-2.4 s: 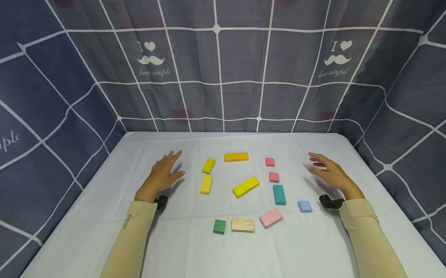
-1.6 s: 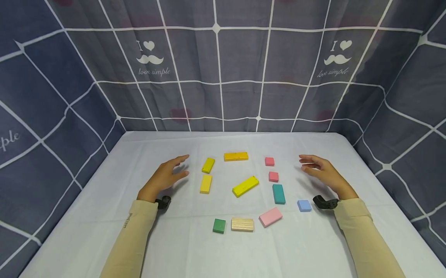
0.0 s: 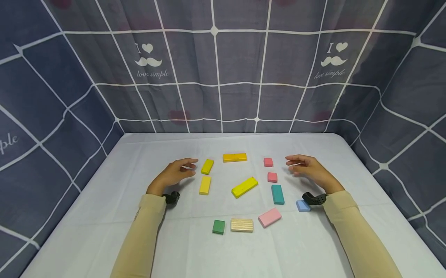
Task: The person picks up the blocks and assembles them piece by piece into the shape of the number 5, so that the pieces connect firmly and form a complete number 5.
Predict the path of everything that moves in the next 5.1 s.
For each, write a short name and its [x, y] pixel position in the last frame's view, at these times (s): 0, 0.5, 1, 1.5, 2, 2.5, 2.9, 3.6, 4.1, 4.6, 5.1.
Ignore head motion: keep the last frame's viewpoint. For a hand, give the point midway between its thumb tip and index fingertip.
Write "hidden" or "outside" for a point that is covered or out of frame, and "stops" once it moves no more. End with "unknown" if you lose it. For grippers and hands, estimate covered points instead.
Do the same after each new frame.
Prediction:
left hand: [193, 169] [197, 167] [201, 166] stops
right hand: [288, 164] [284, 164] [278, 165] [273, 163] [268, 160] [262, 157] [256, 156] [248, 155] [248, 150] [245, 152] [246, 155]

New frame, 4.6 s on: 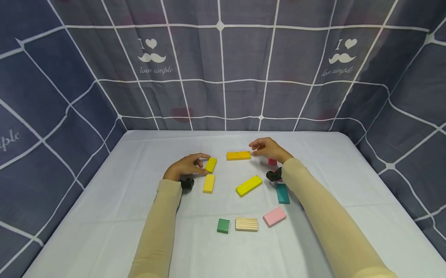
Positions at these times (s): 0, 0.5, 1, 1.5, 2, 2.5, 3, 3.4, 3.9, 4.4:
short bright yellow block: [210, 165] [210, 165] [210, 165] [210, 165] [210, 165] [211, 165] [212, 164] [215, 163] [219, 163] [222, 162]
left hand: [207, 167] [207, 167] [207, 167] [207, 167] [206, 166] [207, 166] [207, 165] [211, 165] [215, 164] [217, 163]

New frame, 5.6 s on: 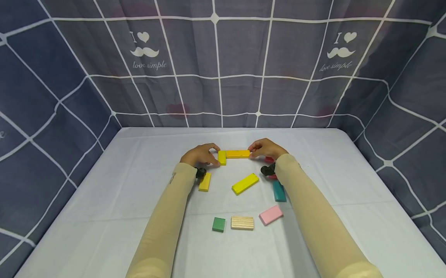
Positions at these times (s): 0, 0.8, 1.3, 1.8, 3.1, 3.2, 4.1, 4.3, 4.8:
small coral pink square block: [269, 160] [269, 160] [269, 160] [269, 160] [269, 158] [269, 157] [264, 156] [262, 155] [259, 154]
right hand: [248, 155] [248, 155] [252, 147] [263, 143] [273, 159] [273, 159] [267, 156] [264, 155] [261, 154]

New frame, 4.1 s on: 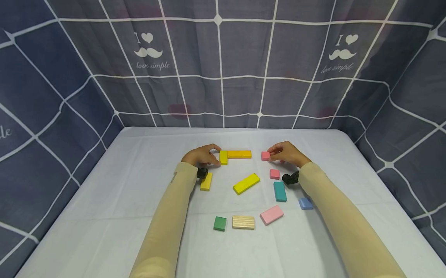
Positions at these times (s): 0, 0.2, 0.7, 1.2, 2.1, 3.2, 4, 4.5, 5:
small coral pink square block: [266, 156] [263, 155] [261, 154] [257, 154] stops
left hand: [219, 160] [219, 159] [219, 159] [219, 159] [219, 159] [218, 158] [215, 157] [212, 164] [205, 174]
right hand: [268, 156] [266, 156] [263, 155] [259, 154] [257, 155] [258, 151] [258, 155] [257, 163] [256, 170]

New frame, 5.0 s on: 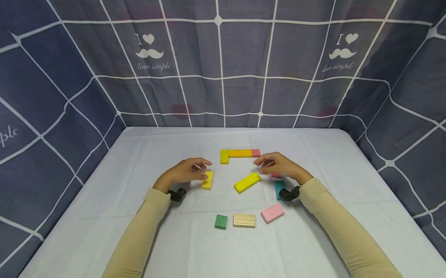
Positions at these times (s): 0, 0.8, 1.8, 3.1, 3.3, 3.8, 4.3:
short pale yellow block: [208, 181] [208, 181] [210, 179] [222, 174] [222, 173] stops
left hand: [206, 173] [201, 181] [204, 181] [215, 176] [216, 176] stops
right hand: [257, 169] [256, 177] stops

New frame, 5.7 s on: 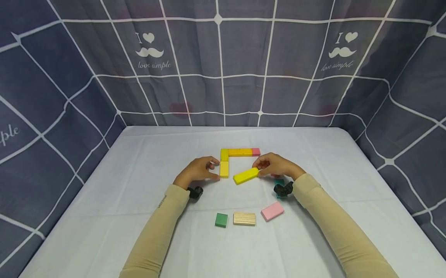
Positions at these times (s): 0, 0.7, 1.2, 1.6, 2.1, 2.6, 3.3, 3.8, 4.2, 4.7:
right hand: [255, 173] [253, 170] [252, 170] [252, 171] [252, 171] [252, 172] [252, 171] [252, 171] [254, 168] [263, 161]

